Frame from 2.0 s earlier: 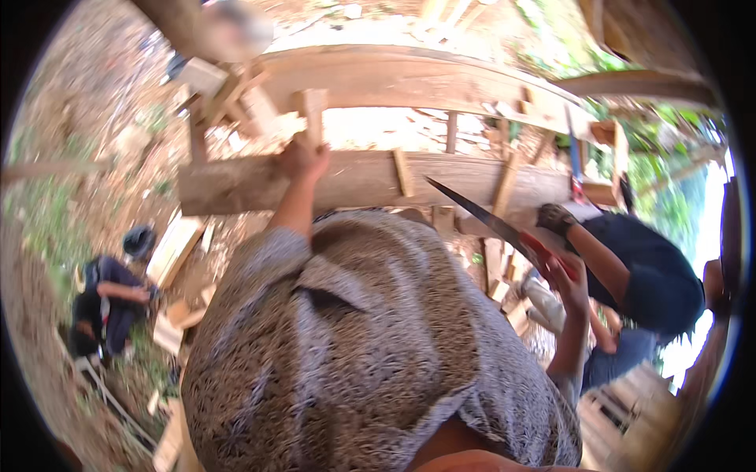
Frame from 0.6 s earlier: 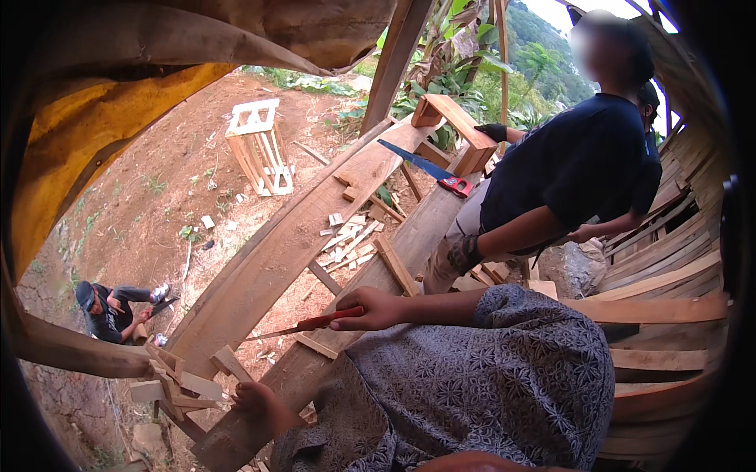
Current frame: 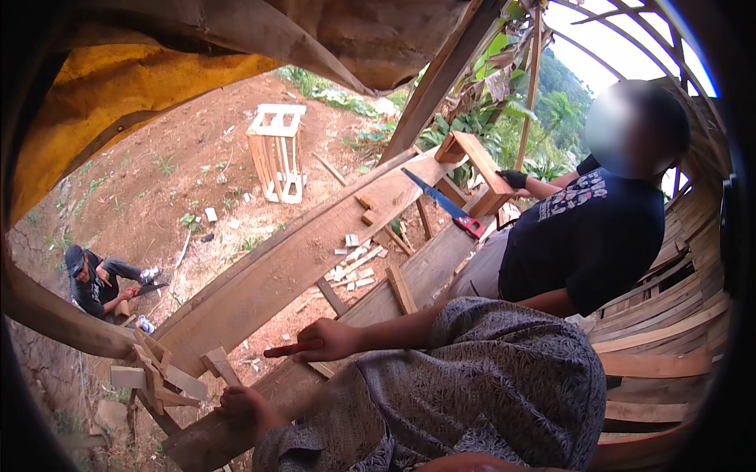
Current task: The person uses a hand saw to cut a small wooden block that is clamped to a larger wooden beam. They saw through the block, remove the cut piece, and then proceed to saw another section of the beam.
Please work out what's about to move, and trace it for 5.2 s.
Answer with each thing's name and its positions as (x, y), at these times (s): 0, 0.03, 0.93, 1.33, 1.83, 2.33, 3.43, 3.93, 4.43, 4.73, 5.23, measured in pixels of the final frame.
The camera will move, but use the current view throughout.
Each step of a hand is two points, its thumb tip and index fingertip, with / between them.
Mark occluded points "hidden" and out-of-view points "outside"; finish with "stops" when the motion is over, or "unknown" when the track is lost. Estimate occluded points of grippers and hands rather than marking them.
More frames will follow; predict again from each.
hand saw with red handle: (269, 353) (270, 350) (262, 350) (266, 373) (272, 377) (271, 376) (290, 356) (283, 361) (278, 362) (290, 357) (297, 334)
left hand: (226, 389)/(228, 396) (226, 390)/(227, 396) (235, 390)/(238, 397) (242, 397)/(243, 402) (246, 397)/(246, 402) (247, 399)/(246, 404) (271, 380)/(270, 387) stops
right hand: (298, 359)/(313, 350) (297, 358)/(312, 349) (300, 346)/(313, 344) (294, 363)/(315, 353) (299, 369)/(320, 360) (299, 366)/(296, 363) (318, 343)/(335, 335) (310, 354)/(298, 353) (305, 355)/(304, 358) (318, 349)/(324, 347) (329, 323)/(346, 318)

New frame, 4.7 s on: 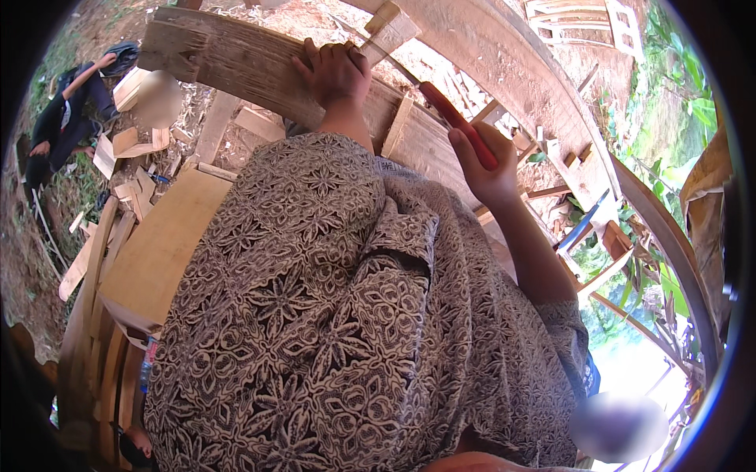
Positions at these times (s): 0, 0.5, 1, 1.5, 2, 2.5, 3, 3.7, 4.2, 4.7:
hand saw with red handle: (422, 86) (463, 93) (452, 105) (424, 75) (409, 74) (416, 74) (395, 70) (375, 50) (421, 96) (383, 59)
right hand: (451, 133)/(454, 137) (497, 149)/(504, 170) (501, 161)/(503, 176) (490, 131)/(494, 150) (468, 129)/(474, 148) (451, 116)/(456, 130) (426, 114)/(442, 136) (401, 90)/(413, 104) (446, 141)/(458, 158) (404, 104)/(416, 111)

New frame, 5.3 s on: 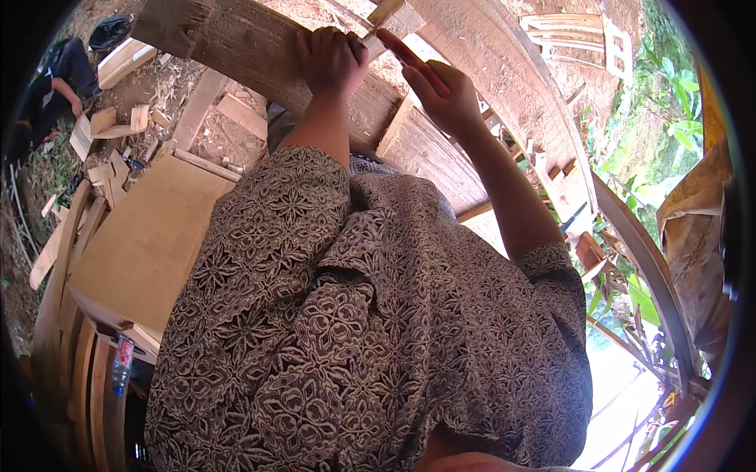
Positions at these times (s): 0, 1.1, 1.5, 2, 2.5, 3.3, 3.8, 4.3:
hand saw with red handle: (383, 35) (370, 34) (451, 101) (394, 46) (446, 105) (378, 42) (468, 113) (388, 41)
right hand: (403, 77)/(414, 85) (392, 75)/(406, 83) (480, 156)/(494, 170) (417, 88)/(426, 100) (469, 160)/(483, 174) (400, 88)/(412, 96) (498, 171)/(513, 193) (403, 85)/(413, 91)

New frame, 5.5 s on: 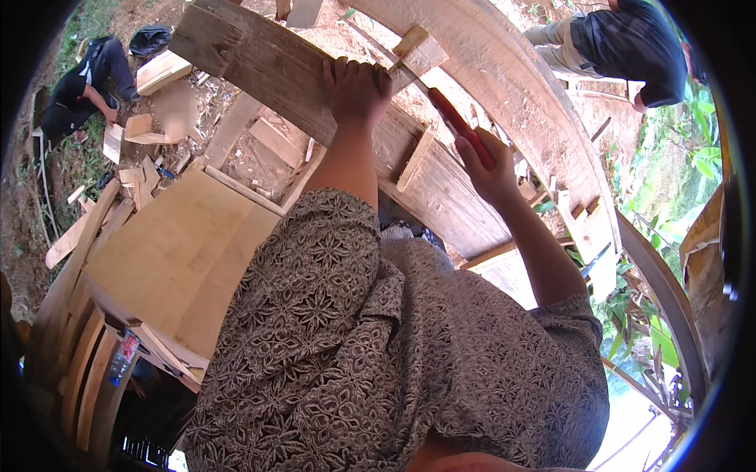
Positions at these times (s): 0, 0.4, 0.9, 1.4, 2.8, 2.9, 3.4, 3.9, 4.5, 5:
hand saw with red handle: (428, 92) (481, 134) (401, 68) (406, 67) (424, 91) (420, 92) (491, 148) (431, 91) (490, 163) (405, 63)
right hand: (456, 143)/(470, 156) (523, 207)/(542, 235) (419, 107)/(432, 114) (427, 111)/(444, 122) (441, 136)/(454, 142) (440, 142)/(453, 149) (520, 213)/(536, 236) (460, 134)/(457, 145) (511, 229)/(524, 242) (419, 104)/(434, 117)

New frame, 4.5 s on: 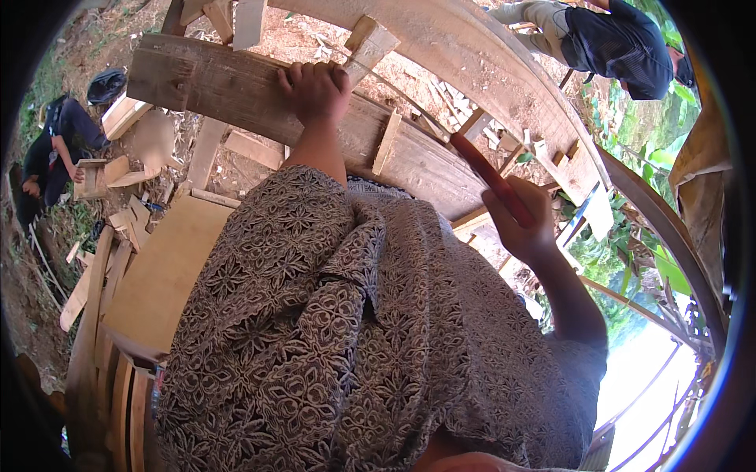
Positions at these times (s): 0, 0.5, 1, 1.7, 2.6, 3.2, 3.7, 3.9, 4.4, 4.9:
hand saw with red handle: (449, 135) (350, 57) (370, 69) (398, 81) (454, 130) (360, 67) (429, 113) (450, 135) (375, 80) (380, 81)
right hand: (482, 193)/(497, 202) (372, 92)/(390, 101) (403, 111)/(417, 118) (431, 110)/(442, 121) (489, 188)/(495, 188) (389, 105)/(392, 97) (459, 161)/(471, 174) (485, 195)/(496, 204) (399, 121)/(412, 130) (406, 119)/(416, 123)

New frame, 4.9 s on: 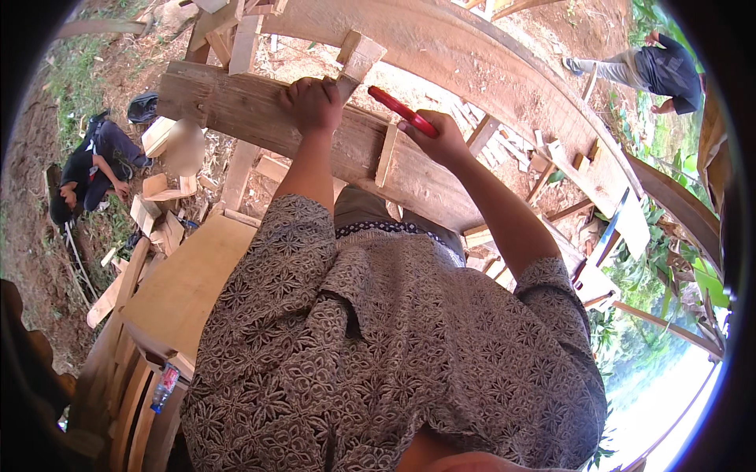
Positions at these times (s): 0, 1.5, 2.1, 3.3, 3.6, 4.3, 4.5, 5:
hand saw with red handle: (372, 91) (390, 100) (418, 110) (321, 64) (352, 74) (370, 80) (348, 71) (396, 109)
right hand: (400, 126)/(414, 130) (419, 132)/(420, 106) (439, 142)/(443, 117) (350, 88)/(325, 65) (382, 107)/(378, 79) (401, 118)/(404, 88) (379, 97)/(386, 69) (465, 160)/(435, 117)

